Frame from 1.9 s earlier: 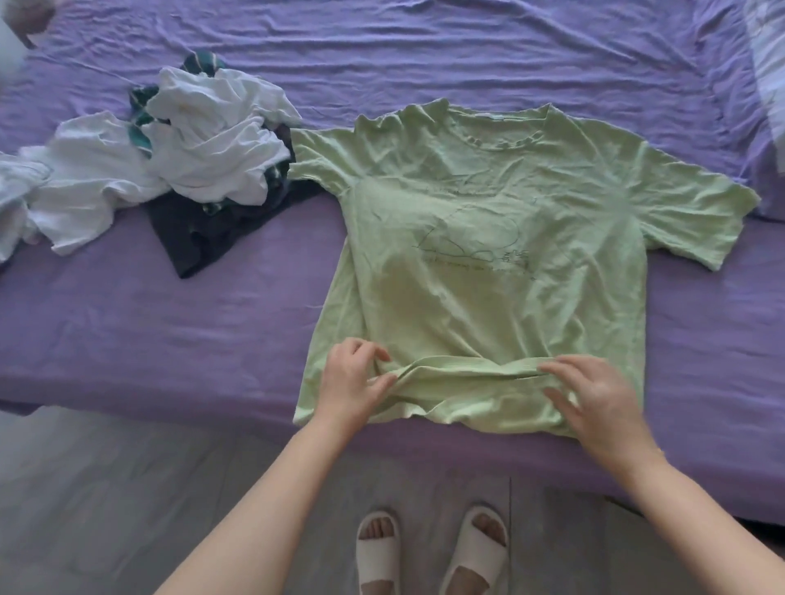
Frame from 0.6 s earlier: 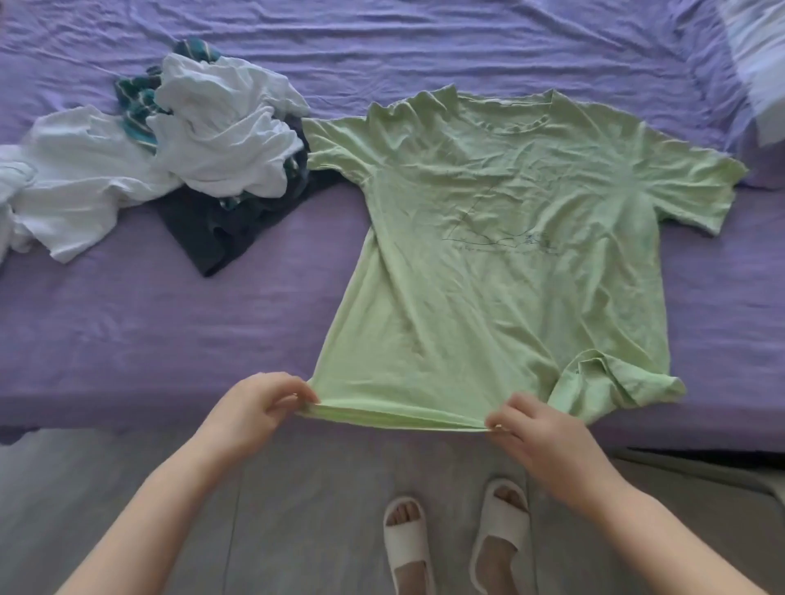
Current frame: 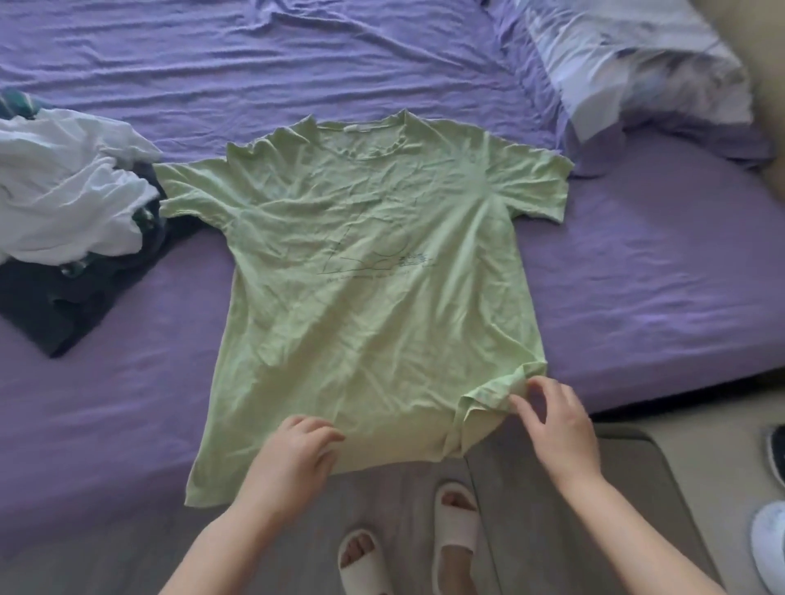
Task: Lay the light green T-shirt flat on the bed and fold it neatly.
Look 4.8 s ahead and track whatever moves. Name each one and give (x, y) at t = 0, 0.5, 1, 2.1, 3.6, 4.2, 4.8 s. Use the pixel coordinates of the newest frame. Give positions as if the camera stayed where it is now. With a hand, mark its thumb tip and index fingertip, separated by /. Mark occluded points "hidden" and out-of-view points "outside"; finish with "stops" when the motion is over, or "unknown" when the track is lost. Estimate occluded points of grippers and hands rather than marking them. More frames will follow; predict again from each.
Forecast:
light green T-shirt: (374, 288) (385, 296) (375, 281) (401, 178) (339, 250) (362, 228) (353, 229)
left hand: (334, 460)/(340, 457) (417, 446)/(435, 401) (446, 378)/(444, 344) (489, 155)/(487, 153) (192, 194)/(169, 217) (298, 211)/(283, 184) (266, 249)/(269, 216)
right hand: (512, 404)/(528, 388) (572, 474)/(585, 451) (499, 360)/(501, 340) (521, 157)/(534, 137) (232, 194)/(231, 171) (333, 177)/(327, 160) (275, 127)/(278, 131)

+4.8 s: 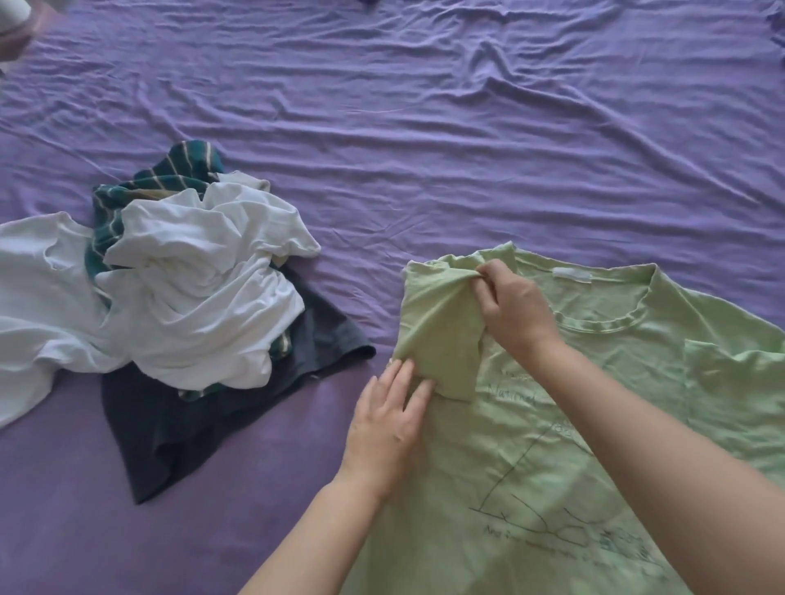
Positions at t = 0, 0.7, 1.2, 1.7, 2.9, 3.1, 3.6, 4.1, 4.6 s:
light green T-shirt: (558, 491) (569, 494) (583, 524) (576, 561) (566, 590) outside (605, 570) (580, 485) (576, 461)
left hand: (409, 428)/(426, 384) (441, 426)/(443, 369) (438, 454)/(433, 392) outside outside outside outside (447, 502)/(476, 494) (485, 546)/(462, 493)
right hand: (475, 277)/(475, 276) (446, 411)/(455, 386) (471, 488)/(480, 450) outside outside outside outside (736, 588)/(714, 558) outside

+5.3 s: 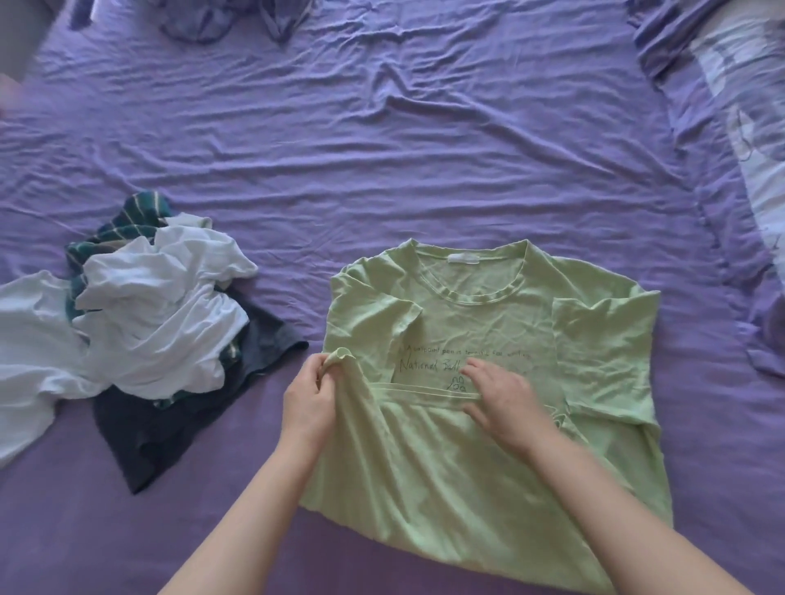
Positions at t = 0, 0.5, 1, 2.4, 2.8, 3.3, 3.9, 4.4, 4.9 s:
light green T-shirt: (478, 423) (466, 381) (455, 361) (460, 352) (468, 348) (461, 361) (499, 361) (486, 396) (473, 501)
left hand: (332, 365)/(344, 363) (312, 288)/(318, 293) (323, 261)/(325, 270) (557, 314)/(537, 288) (559, 313)/(527, 299) (588, 338)/(562, 309) (417, 462)/(420, 421) (374, 486)/(371, 488) outside
right hand: (460, 405)/(459, 365) (520, 326)/(521, 321) (496, 252)/(499, 258) (608, 326)/(614, 322) (605, 330)/(593, 319) (660, 307)/(656, 267) (580, 472)/(564, 447) (601, 526)/(587, 505) outside

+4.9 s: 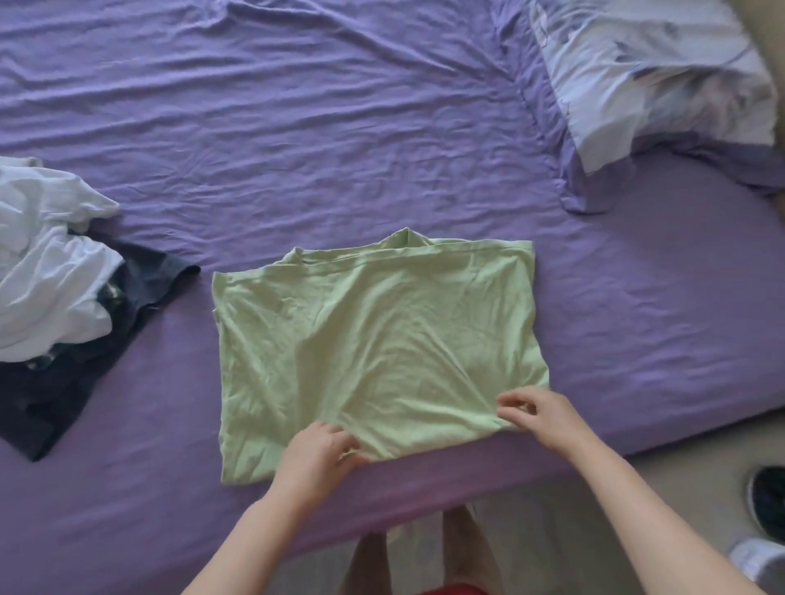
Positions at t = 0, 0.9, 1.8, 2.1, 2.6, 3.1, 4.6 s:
light green T-shirt: (380, 353) (349, 370) (357, 354) (347, 354) (359, 341) (347, 351) (339, 375)
left hand: (368, 457)/(353, 465) (541, 351)/(494, 321) (317, 425)/(311, 417) (240, 434)/(229, 434) (281, 410)/(281, 368) (268, 494)/(267, 461) (239, 355)/(239, 353)
right hand: (497, 414)/(495, 404) (490, 280)/(500, 258) (309, 293)/(318, 248) (244, 288)/(255, 237) (318, 408)/(304, 369) (364, 462)/(370, 456) (333, 307)/(337, 305)

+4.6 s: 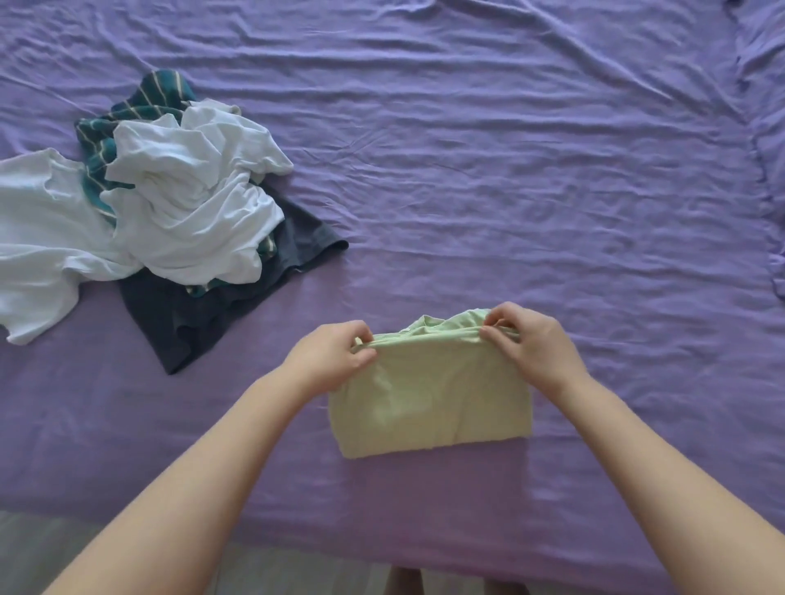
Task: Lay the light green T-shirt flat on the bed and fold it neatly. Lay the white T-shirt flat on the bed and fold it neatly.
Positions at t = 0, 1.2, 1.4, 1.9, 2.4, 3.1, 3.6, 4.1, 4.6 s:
light green T-shirt: (432, 386) (439, 348) (452, 355) (784, 249) outside hidden hidden hidden hidden
white T-shirt: (199, 194) (199, 194) (199, 194) (199, 194) (199, 194) (199, 194) (199, 194) (224, 204) (195, 161)
left hand: (373, 346)/(370, 343) (386, 358)/(333, 342) (381, 341)/(348, 361) (531, 260)/(517, 268) (598, 233)/(572, 199) (542, 271)/(529, 251) (280, 270)/(283, 260) (120, 166)/(95, 124) outside
right hand: (480, 329)/(485, 328) (478, 363)/(520, 326) (484, 357)/(505, 345) (673, 282)/(676, 275) (721, 274)/(741, 238) (601, 276)/(609, 246) (352, 249)/(343, 223) (189, 222)/(190, 201) (165, 91)/(161, 87)

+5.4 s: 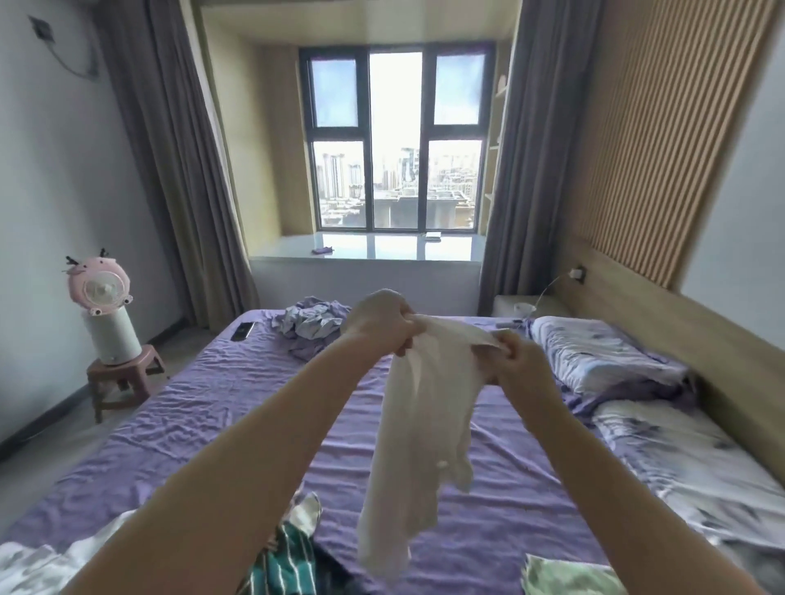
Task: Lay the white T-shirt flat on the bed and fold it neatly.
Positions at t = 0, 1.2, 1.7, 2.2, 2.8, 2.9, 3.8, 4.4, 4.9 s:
white T-shirt: (420, 429) (476, 474) (462, 473) (472, 447) (466, 506) (457, 496) outside outside outside
left hand: (421, 323)/(413, 335) (488, 349)/(481, 341) (480, 418)/(466, 381) (455, 415)/(429, 415) (427, 416)/(399, 406) (413, 428)/(400, 416) (365, 475)/(320, 498) (358, 561)/(354, 570) (362, 524)/(358, 525)
right hand: (472, 347)/(475, 352) (522, 398)/(522, 350) (483, 350)/(459, 335) (508, 302)/(512, 309) (562, 374)/(570, 383) (572, 374)/(577, 380) (578, 476)/(577, 484) outside (478, 532)/(481, 538)

